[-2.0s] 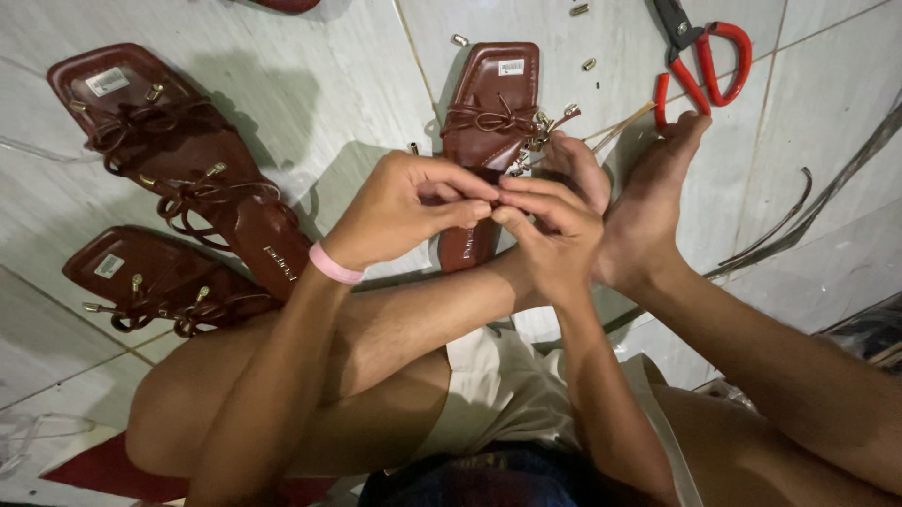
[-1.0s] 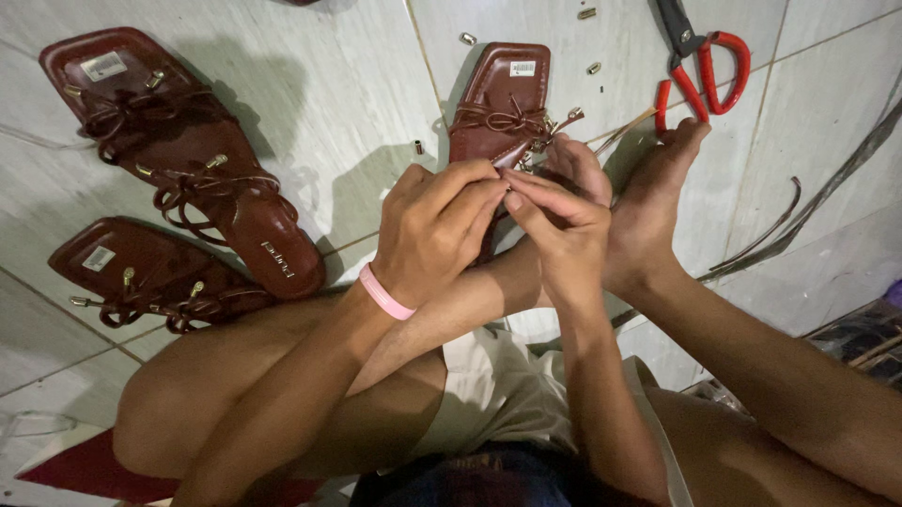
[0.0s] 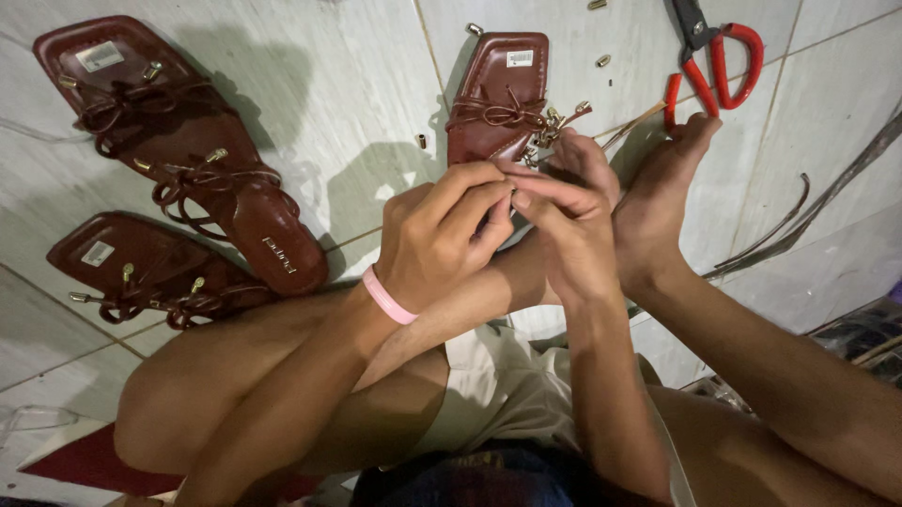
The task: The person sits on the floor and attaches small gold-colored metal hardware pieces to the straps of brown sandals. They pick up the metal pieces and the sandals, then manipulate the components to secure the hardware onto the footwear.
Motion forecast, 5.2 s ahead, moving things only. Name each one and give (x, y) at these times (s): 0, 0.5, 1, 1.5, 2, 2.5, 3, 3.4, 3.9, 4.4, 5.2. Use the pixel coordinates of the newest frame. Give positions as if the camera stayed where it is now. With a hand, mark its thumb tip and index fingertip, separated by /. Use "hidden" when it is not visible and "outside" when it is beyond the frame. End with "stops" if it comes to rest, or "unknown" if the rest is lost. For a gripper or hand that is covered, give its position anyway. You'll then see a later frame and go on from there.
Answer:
small gold metal end cap: (513, 189) (513, 199) (513, 201) (512, 196) (510, 196) (511, 203) (512, 208) (512, 209) (505, 207) (504, 198) (497, 198)
left hand: (500, 198)/(498, 187) (506, 201)/(503, 190) (507, 206)/(504, 189) (499, 206)/(498, 190) (501, 202)/(497, 188) (501, 208)/(497, 195) (504, 213)/(502, 196) (503, 211)/(505, 197) (475, 202)/(501, 191) (444, 157)/(436, 143) (434, 171)/(424, 143)
right hand: (517, 199)/(511, 177) (519, 204)/(516, 185) (522, 207)/(517, 192) (523, 200)/(512, 184) (519, 206)/(515, 191) (518, 211)/(511, 197) (521, 218)/(517, 200) (519, 214)/(515, 207) (510, 211)/(509, 205) (511, 202)/(509, 197) (506, 204)/(505, 195)

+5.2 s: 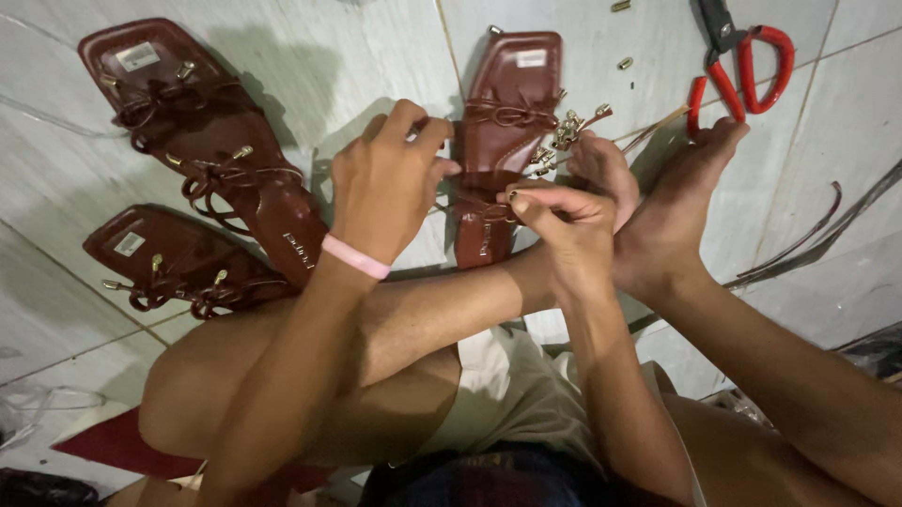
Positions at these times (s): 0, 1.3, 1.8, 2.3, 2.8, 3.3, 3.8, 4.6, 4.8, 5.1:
brown sandal with bow laces: (499, 142) (481, 131) (479, 130) (479, 130) (482, 132) stops
left hand: (449, 167)/(441, 139) (472, 189)/(495, 148) (470, 182)/(487, 158) (467, 181)/(474, 160) (480, 191)/(485, 174) (477, 185)/(479, 167) stops
right hand: (520, 202)/(520, 193) (493, 204)/(496, 188) (493, 206)/(500, 195) (485, 213)/(494, 192) (504, 198)/(500, 193) (496, 202)/(516, 182) (497, 203)/(505, 199) (499, 200)/(511, 187) (496, 201)/(510, 187) (496, 199)/(508, 194)

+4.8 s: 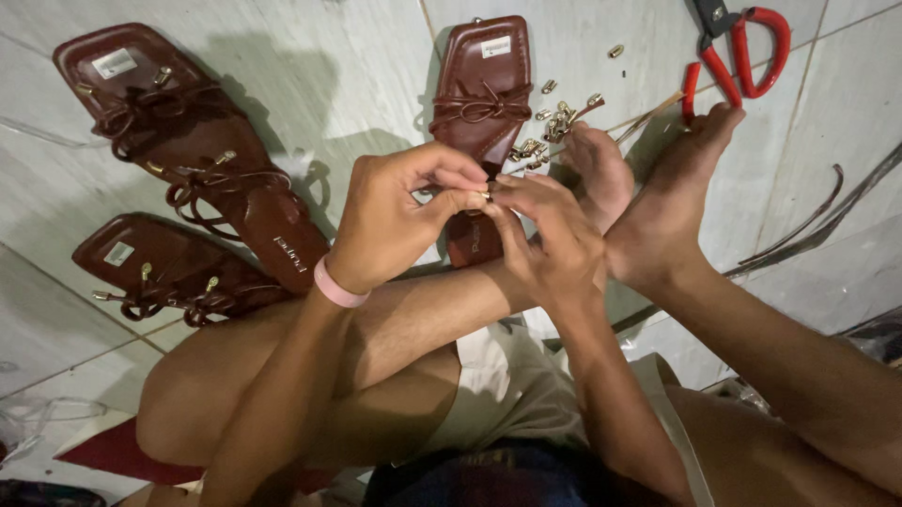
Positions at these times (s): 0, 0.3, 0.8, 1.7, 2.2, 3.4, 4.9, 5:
brown sandal with bow laces: (478, 134) (481, 133) (484, 136) (479, 135) (465, 148) stops

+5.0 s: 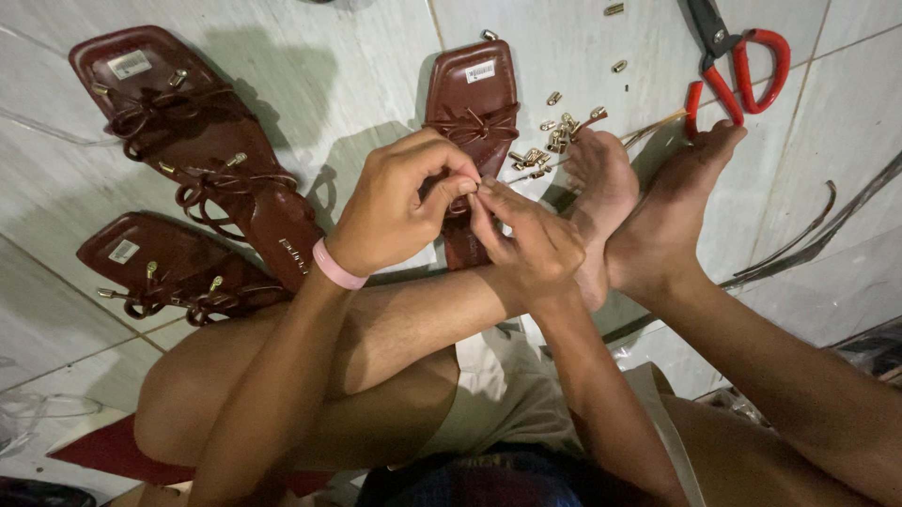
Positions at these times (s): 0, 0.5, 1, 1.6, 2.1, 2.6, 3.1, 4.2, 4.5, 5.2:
left hand: (471, 179)/(472, 177) (463, 179)/(464, 177) (454, 177)/(459, 175) (464, 181)/(463, 179) (460, 173)/(465, 160) (461, 177)/(465, 162) (467, 186)/(468, 171) (438, 190)/(464, 175) (467, 186)/(469, 179) (474, 189)/(479, 181)
right hand: (479, 193)/(492, 192) (475, 198)/(487, 193) (467, 196)/(482, 189) (476, 190)/(488, 186) (484, 183)/(494, 182) (485, 185)/(497, 185) (486, 188)/(496, 183) (492, 204)/(496, 191) (484, 196)/(512, 176) (487, 204)/(497, 187)

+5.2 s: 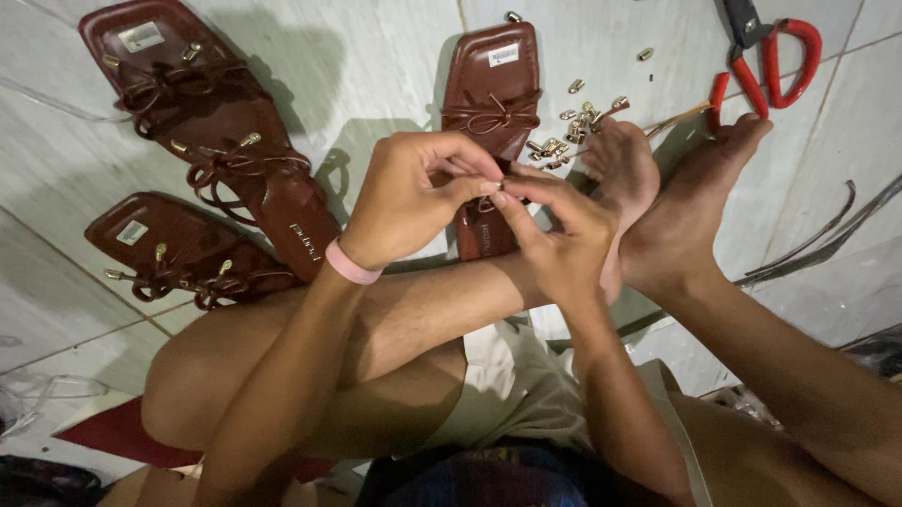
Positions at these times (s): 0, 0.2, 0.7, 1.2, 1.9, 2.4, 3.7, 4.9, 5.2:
left hand: (489, 181)/(494, 173) (485, 184)/(492, 175) (476, 167)/(479, 157) (483, 182)/(488, 174) (478, 171)/(481, 156) (488, 187)/(496, 173) (491, 184)/(495, 177) (499, 187)/(501, 176) (487, 184)/(496, 166)

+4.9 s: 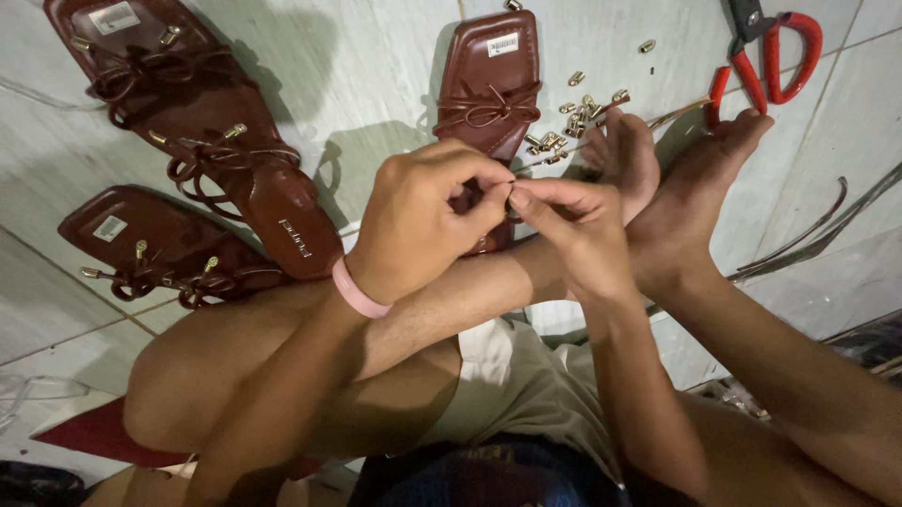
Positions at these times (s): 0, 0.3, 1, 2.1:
left hand: (505, 188)/(507, 177) (492, 186)/(502, 166) (499, 194)/(497, 179) (486, 184)/(484, 176)

